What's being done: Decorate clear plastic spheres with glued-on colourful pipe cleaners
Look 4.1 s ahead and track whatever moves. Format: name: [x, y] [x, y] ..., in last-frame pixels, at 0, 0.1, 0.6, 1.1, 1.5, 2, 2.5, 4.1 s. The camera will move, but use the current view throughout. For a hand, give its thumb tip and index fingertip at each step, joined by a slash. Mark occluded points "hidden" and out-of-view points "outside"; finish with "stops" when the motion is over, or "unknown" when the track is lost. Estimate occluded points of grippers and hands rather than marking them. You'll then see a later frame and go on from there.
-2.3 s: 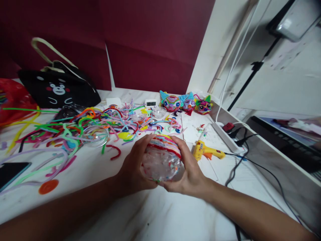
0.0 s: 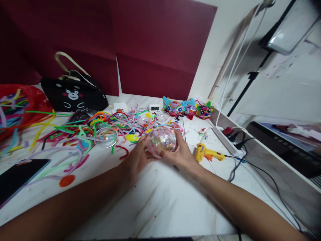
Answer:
clear plastic half-sphere with glue spots: [162, 139] [162, 141] [159, 144] stops
half-sphere covered in colourful pipe cleaners: [161, 151] [162, 154] [159, 156] stops
left hand: [152, 137]/[157, 133] [151, 135]/[156, 133] [158, 156]/[155, 128] [161, 167]/[160, 133] [157, 152]/[158, 132] [152, 142]/[154, 129] [136, 128]/[140, 125] [101, 111]/[99, 108]
right hand: [157, 152]/[166, 131] [161, 145]/[166, 132] [162, 138]/[160, 140] [163, 137]/[161, 142] [164, 143]/[171, 135] [173, 160]/[172, 145] [169, 170]/[166, 156] [166, 191]/[157, 186]

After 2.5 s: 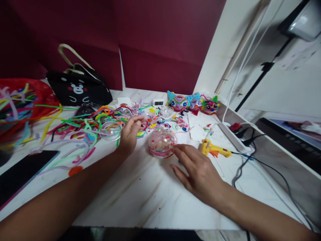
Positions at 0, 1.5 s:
left hand: [140, 121]/[144, 119] [105, 105]/[103, 102]
right hand: [174, 164]/[171, 151] [171, 185]/[162, 179]

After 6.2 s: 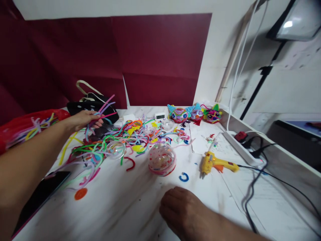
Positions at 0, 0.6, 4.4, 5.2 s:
bunch of purple and pink pipe cleaners: [99, 116] [108, 135] stops
left hand: [102, 116]/[104, 117] [115, 120]/[115, 116] [97, 136]/[87, 137] [85, 114]/[76, 119]
right hand: [162, 214]/[167, 222] [164, 214]/[167, 222] [165, 225]/[168, 227] [163, 226]/[167, 227]

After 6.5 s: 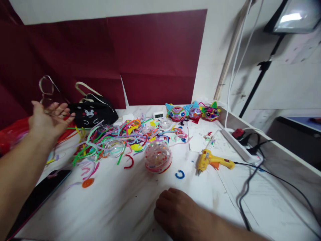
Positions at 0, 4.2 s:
thin-framed eyeglasses: [47, 92] [70, 148]
right hand: [156, 222]/[160, 221] [153, 207]/[158, 209]

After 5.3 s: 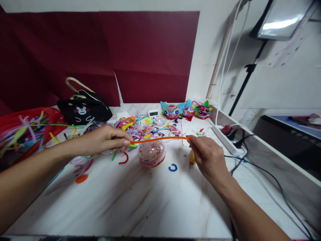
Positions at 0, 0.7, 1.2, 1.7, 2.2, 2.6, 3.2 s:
long orange pipe cleaner: [160, 139] [144, 189] [150, 214] outside [174, 205] [184, 152] [171, 151]
left hand: [129, 145]/[131, 148] [137, 190]/[138, 200] unknown
right hand: [191, 143]/[186, 140] [151, 203]/[142, 198] unknown

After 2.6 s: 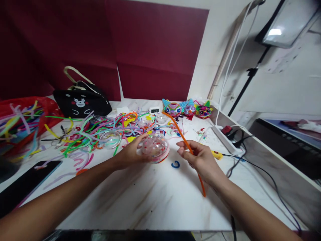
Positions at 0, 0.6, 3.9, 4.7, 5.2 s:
clear plastic half-sphere with glue spots: [154, 146] [158, 148] [156, 144] [170, 143] [174, 141]
half-sphere covered in colourful pipe cleaners: [157, 157] [159, 157] [154, 153] [154, 152] [146, 139]
long orange pipe cleaner: [190, 149] [175, 148] hidden [181, 134] [186, 134]
left hand: [154, 157]/[150, 134] [161, 158]/[157, 134] [150, 152]/[153, 134] [154, 160]/[156, 138] [142, 138]/[144, 131]
right hand: [177, 150]/[176, 146] [166, 157]/[171, 142] unknown

